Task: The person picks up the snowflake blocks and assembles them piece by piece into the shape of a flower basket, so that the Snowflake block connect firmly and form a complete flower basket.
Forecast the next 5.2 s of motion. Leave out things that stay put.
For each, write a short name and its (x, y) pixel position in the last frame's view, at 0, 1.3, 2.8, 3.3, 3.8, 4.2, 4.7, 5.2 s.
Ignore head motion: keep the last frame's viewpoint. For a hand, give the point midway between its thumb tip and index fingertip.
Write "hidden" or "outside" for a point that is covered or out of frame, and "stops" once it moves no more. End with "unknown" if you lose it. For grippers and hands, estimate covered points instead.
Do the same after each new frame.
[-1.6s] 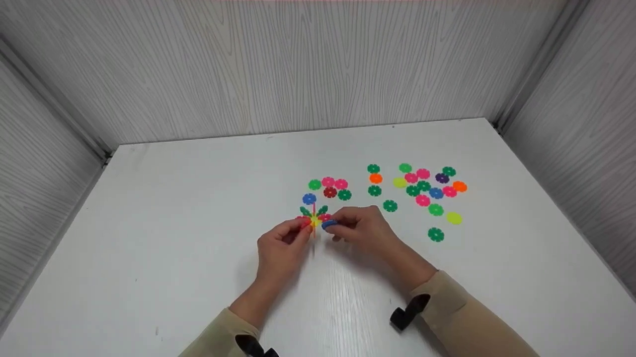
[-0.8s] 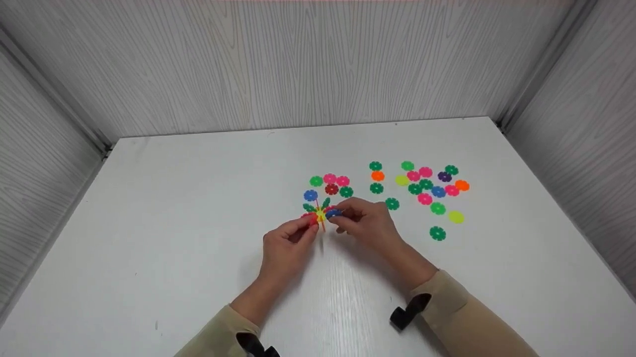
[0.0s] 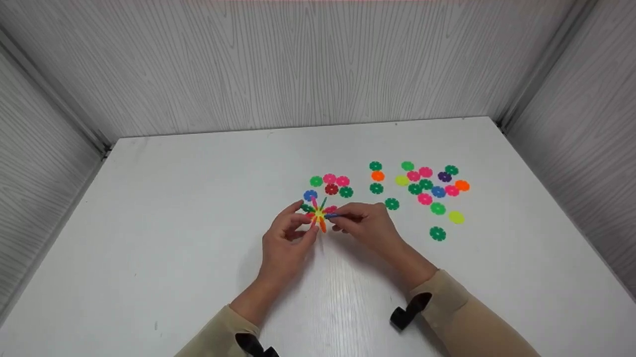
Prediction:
multicolored snowflake block assembly: (319, 214) (320, 220) (320, 222) (322, 224) (321, 228) (323, 230) (324, 233) (321, 238)
blue snowflake block: (332, 216) (331, 220) (333, 226) (334, 225) (334, 230) (336, 235) (335, 239) (330, 246)
dark green snowflake block: (392, 203) (392, 203) (379, 201) (348, 208) (342, 201) (339, 208) (335, 215) (331, 221)
right hand: (324, 214) (325, 218) (369, 200) (338, 208) (335, 202) (333, 202) (331, 206) (326, 212)

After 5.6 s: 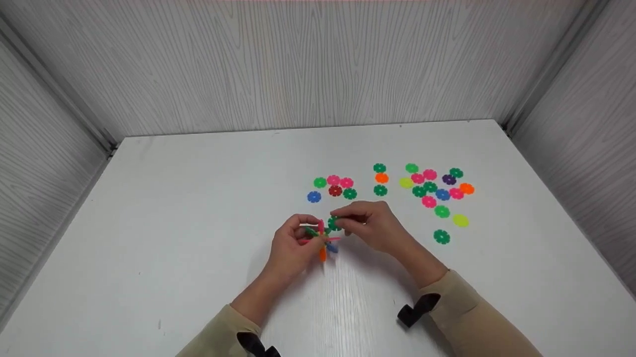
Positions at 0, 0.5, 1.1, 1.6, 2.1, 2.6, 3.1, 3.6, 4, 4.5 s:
blue snowflake block: (332, 248) (335, 254) (331, 246) (331, 246) (335, 236) (334, 238) (334, 236) (335, 239) (331, 234) (326, 229)
dark green snowflake block: (334, 224) (331, 229) (325, 222) (324, 221) (316, 222) (317, 223) (315, 223) (317, 226) (318, 227) (305, 223)
dark green snowflake block: (381, 190) (381, 190) (380, 190) (378, 198) (355, 214) (337, 219) (335, 221) (332, 224) (329, 226) (320, 216)
right hand: (329, 215) (332, 217) (374, 184) (370, 193) (350, 206) (333, 210) (330, 213) (329, 216) (326, 216) (339, 191)

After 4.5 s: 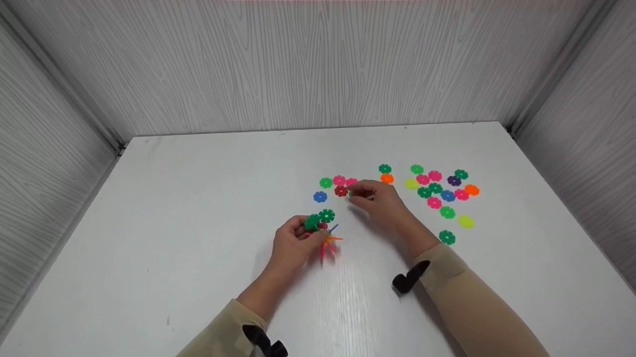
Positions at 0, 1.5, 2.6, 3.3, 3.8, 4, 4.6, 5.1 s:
dark green snowflake block: (327, 215) (325, 217) (323, 219) (325, 221) (321, 218) (319, 217) (314, 220) (313, 219)
dark red snowflake block: (341, 190) (348, 209) (340, 217) (337, 223) (335, 219) (334, 217) (330, 216) (329, 214)
dark green snowflake block: (356, 194) (356, 194) (356, 194) (356, 194) (356, 194) (356, 194) (355, 201) (358, 213)
right hand: (344, 191) (343, 206) (336, 211) (332, 218) (346, 199) (356, 191) (349, 195) (351, 208)

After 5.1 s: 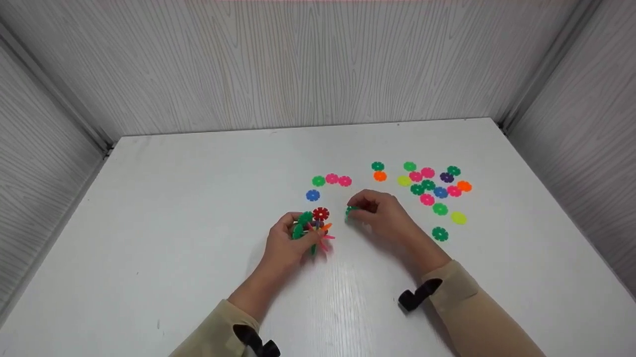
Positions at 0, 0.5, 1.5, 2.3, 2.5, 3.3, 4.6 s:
dark green snowflake block: (298, 231) (296, 232) hidden (299, 237) (300, 236) (307, 256) (306, 256)
dark red snowflake block: (321, 213) (318, 212) (320, 209) (314, 219) (315, 217) (311, 224) (310, 224)
dark green snowflake block: (351, 211) (336, 214) (335, 212) (328, 220) stops
right hand: (344, 206) (330, 209) (329, 206) (324, 215) (325, 213) (320, 187) (312, 203)

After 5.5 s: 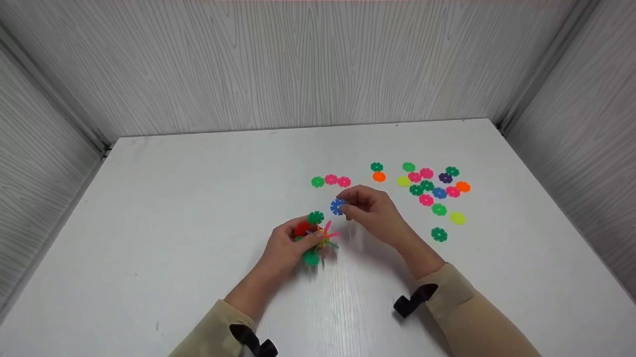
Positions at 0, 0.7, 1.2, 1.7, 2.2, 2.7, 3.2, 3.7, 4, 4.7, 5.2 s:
dark green snowflake block: (316, 217) (312, 216) (313, 219) (312, 225) (306, 224) (305, 222) (303, 221) (302, 223) (300, 223) (296, 228) (298, 229)
blue snowflake block: (337, 206) (329, 216) (327, 219) (326, 221) (322, 219) (320, 217) (319, 216) (317, 216) (315, 215) stops
pink snowflake block: (344, 181) (344, 181) (344, 181) (344, 181) (344, 181) (344, 181) (347, 189) (352, 203) (352, 209) (332, 212) (325, 219)
right hand: (334, 200) (324, 211) (323, 214) (325, 213) (347, 182) (340, 175) (340, 183) (344, 199) (344, 204) (328, 205) (322, 212)

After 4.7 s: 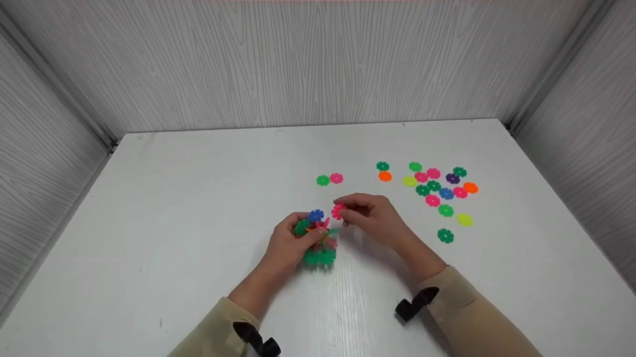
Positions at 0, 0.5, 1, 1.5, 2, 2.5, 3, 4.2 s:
dark green snowflake block: (328, 257) (328, 258) (326, 261) (342, 257) (339, 254) (340, 253) (339, 252) (337, 243)
dark green snowflake block: (312, 258) (313, 260) (311, 261) (327, 264) (324, 261) (325, 260) stops
blue snowflake block: (315, 215) (317, 216) (318, 220) (316, 224) (311, 223) (310, 222) (309, 221) (301, 222)
pink snowflake block: (338, 211) (331, 219) (327, 224) (331, 220) (326, 217) (325, 217) (325, 216) (315, 214)
pink snowflake block: (336, 178) (336, 178) (336, 178) (336, 178) (336, 178) (336, 178) (342, 190) (336, 210)
right hand: (334, 205) (327, 211) (325, 216) (330, 211) (342, 176) (333, 171) (334, 185) (331, 202)

